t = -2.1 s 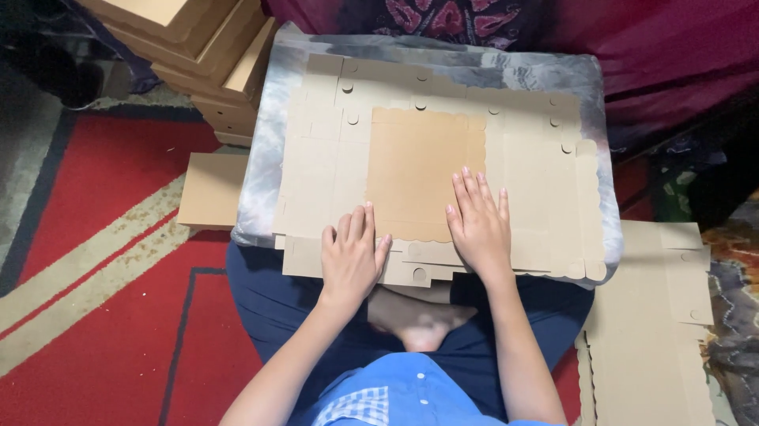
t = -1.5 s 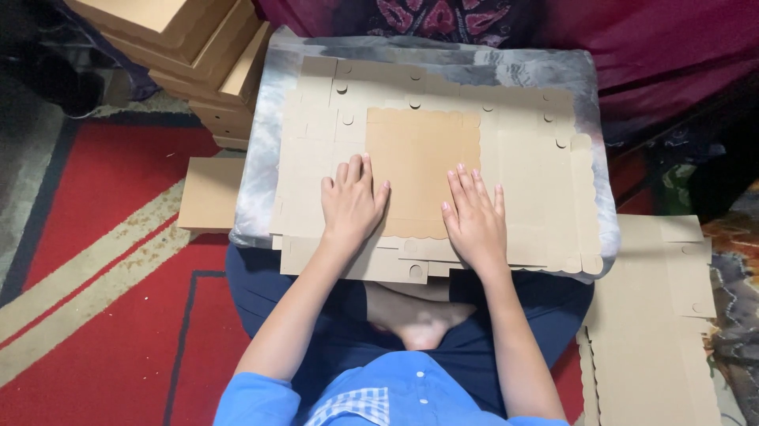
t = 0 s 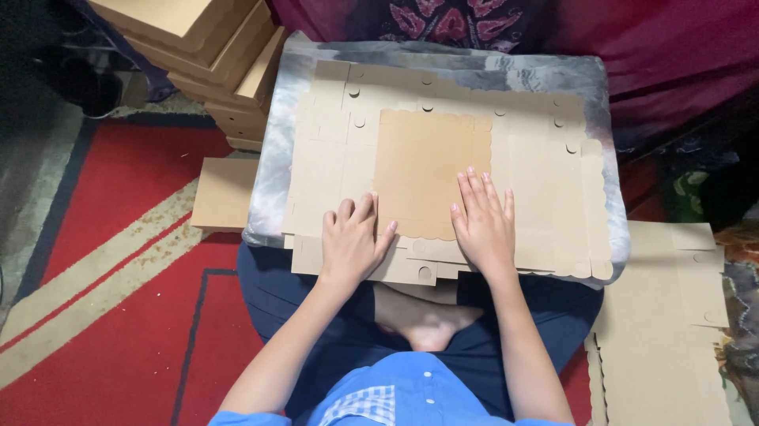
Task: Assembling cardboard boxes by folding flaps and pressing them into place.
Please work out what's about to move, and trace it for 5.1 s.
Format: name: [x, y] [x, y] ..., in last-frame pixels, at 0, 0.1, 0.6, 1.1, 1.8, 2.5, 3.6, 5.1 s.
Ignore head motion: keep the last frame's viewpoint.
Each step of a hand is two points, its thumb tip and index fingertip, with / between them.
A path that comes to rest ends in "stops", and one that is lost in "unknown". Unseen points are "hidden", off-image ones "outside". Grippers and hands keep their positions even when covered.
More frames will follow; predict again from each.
left hand: [397, 225]/[374, 199] [399, 216]/[376, 191] [408, 168]/[384, 162] [400, 169]/[381, 150] [401, 198]/[379, 174] [397, 152]/[382, 130] [407, 231]/[387, 196] [396, 211]/[376, 173]
right hand: [453, 206]/[458, 176] [453, 206]/[458, 175] [453, 206]/[461, 175] [453, 206]/[462, 176] [452, 207]/[460, 176] [453, 209]/[461, 178] [452, 209]/[484, 180] [438, 220]/[429, 189]

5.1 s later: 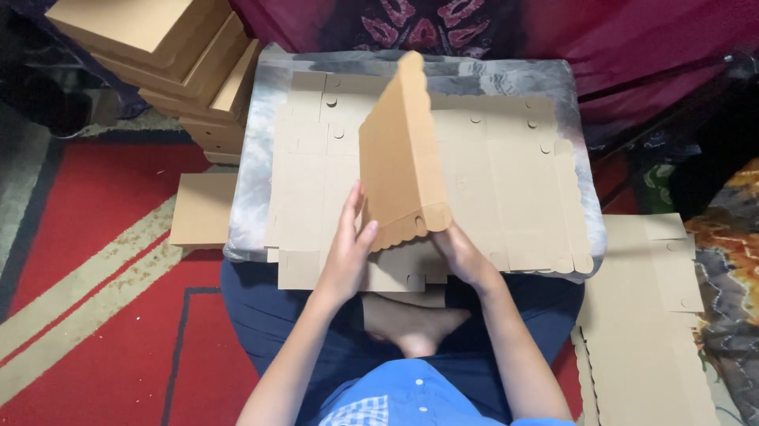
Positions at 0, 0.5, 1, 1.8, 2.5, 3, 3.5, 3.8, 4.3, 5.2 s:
scalloped cardboard box blank: [403, 172] [392, 190] [410, 203] [418, 192] [435, 179] [473, 195] [477, 200] stops
left hand: [380, 218]/[358, 182] [316, 212]/[293, 152] [273, 229]/[259, 198] [284, 212]/[276, 182] [293, 207]/[282, 174] [359, 207]/[347, 184] [357, 236]/[357, 212] [353, 239]/[356, 219] [383, 269]/[356, 235] [358, 179]/[351, 157]
right hand: [422, 225]/[411, 194] [376, 263]/[365, 231] [428, 279]/[418, 237] [517, 213]/[558, 201] [558, 209]/[583, 198] [587, 211]/[612, 188] [386, 222]/[374, 197] [371, 220]/[360, 198] [372, 220]/[361, 198] [375, 222]/[366, 203]

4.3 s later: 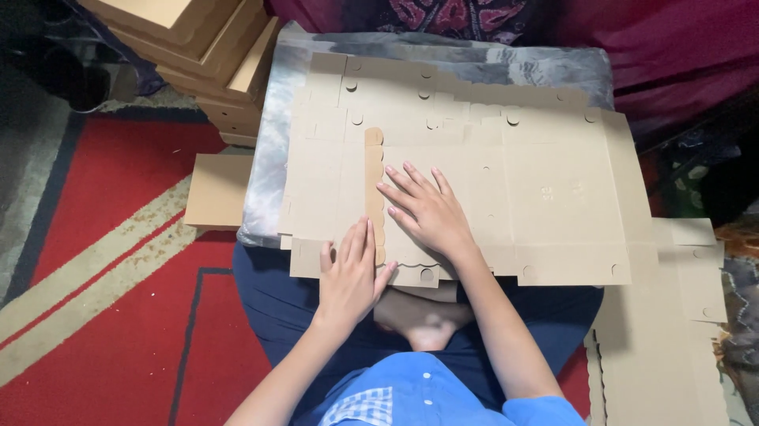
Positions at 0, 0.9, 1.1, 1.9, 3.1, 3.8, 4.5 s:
left hand: [398, 262]/[371, 226] [376, 168]/[369, 144] [371, 186]/[369, 164] [378, 221]/[372, 196] [378, 255]/[370, 235] [378, 169]/[377, 161] [380, 211]/[374, 202]

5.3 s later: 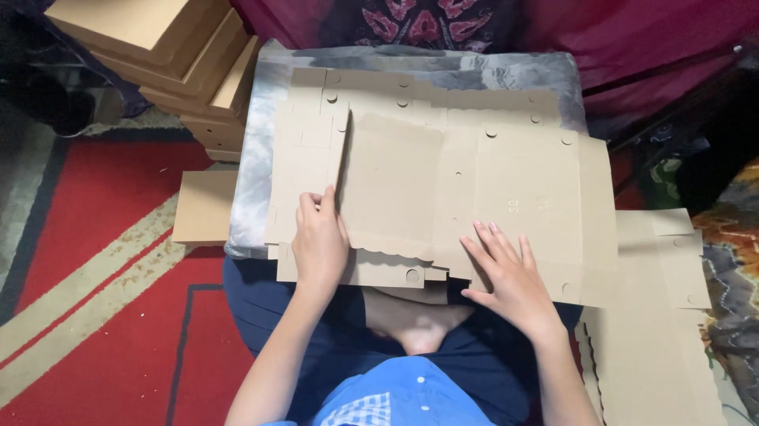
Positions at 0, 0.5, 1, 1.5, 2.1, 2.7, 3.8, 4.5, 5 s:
scalloped cardboard box blank: [468, 201] [448, 184] [441, 151] [384, 180] [376, 178] [356, 190] stops
left hand: [332, 218]/[330, 194] [313, 204]/[320, 179] [257, 184]/[255, 155] [269, 213]/[252, 183] [380, 240]/[390, 226] [373, 222]/[360, 190] [380, 260]/[388, 239] [384, 268]/[382, 242] [410, 276]/[413, 243]
right hand: [465, 296]/[461, 241] [498, 264]/[491, 253] [518, 228]/[517, 224] [434, 241]/[429, 236] [491, 236]/[480, 227] [459, 236]/[468, 218] [449, 269]/[446, 241] [443, 268]/[440, 238] [416, 275]/[414, 242]

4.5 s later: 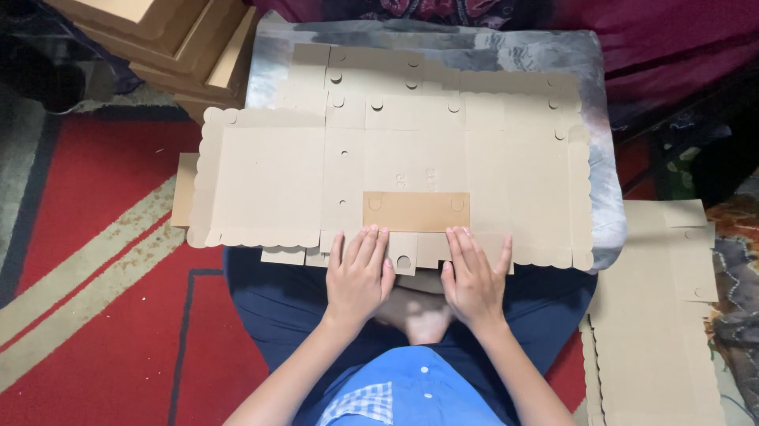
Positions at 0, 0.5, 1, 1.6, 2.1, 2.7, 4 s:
scalloped cardboard box blank: [361, 180] [361, 180] [361, 180] [360, 180] [349, 169] [357, 166] [313, 175]
left hand: [388, 261]/[387, 234] [415, 270]/[418, 236] [373, 258]/[377, 230] [349, 262]/[371, 241] [361, 258]/[363, 222] [356, 227]/[368, 191] [409, 247]/[403, 211]
right hand: [449, 261]/[447, 230] [421, 269]/[420, 235] [466, 263]/[465, 233] [508, 267]/[497, 250] [498, 240]/[487, 235] [522, 219]/[516, 217] [454, 211]/[463, 194]

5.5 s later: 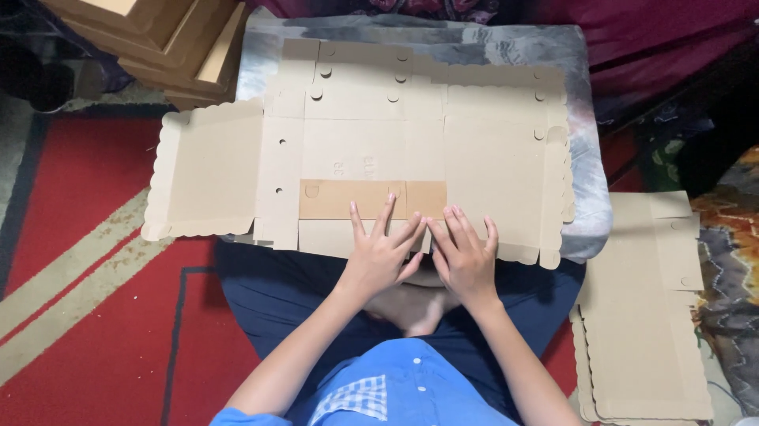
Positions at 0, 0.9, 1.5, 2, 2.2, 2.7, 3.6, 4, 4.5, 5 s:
scalloped cardboard box blank: [302, 168] [303, 169] [303, 169] [299, 165] [296, 159] [355, 173] [399, 175] [403, 172] stops
left hand: [422, 253]/[426, 222] [422, 256]/[419, 221] [290, 264]/[291, 209] [245, 237]/[260, 212] [235, 227]/[249, 212] [292, 250]/[295, 225] [356, 232]/[370, 214] [387, 223]/[398, 212] [360, 221]/[370, 212] [375, 219]/[375, 212]
right hand: [437, 241]/[428, 221] [436, 245]/[430, 221] [431, 223]/[429, 206] [431, 211]/[429, 205] [436, 198]/[432, 191] [512, 203]/[499, 192] [461, 227]/[452, 202] [451, 231]/[450, 207] [453, 221]/[451, 207] [445, 224]/[442, 210]

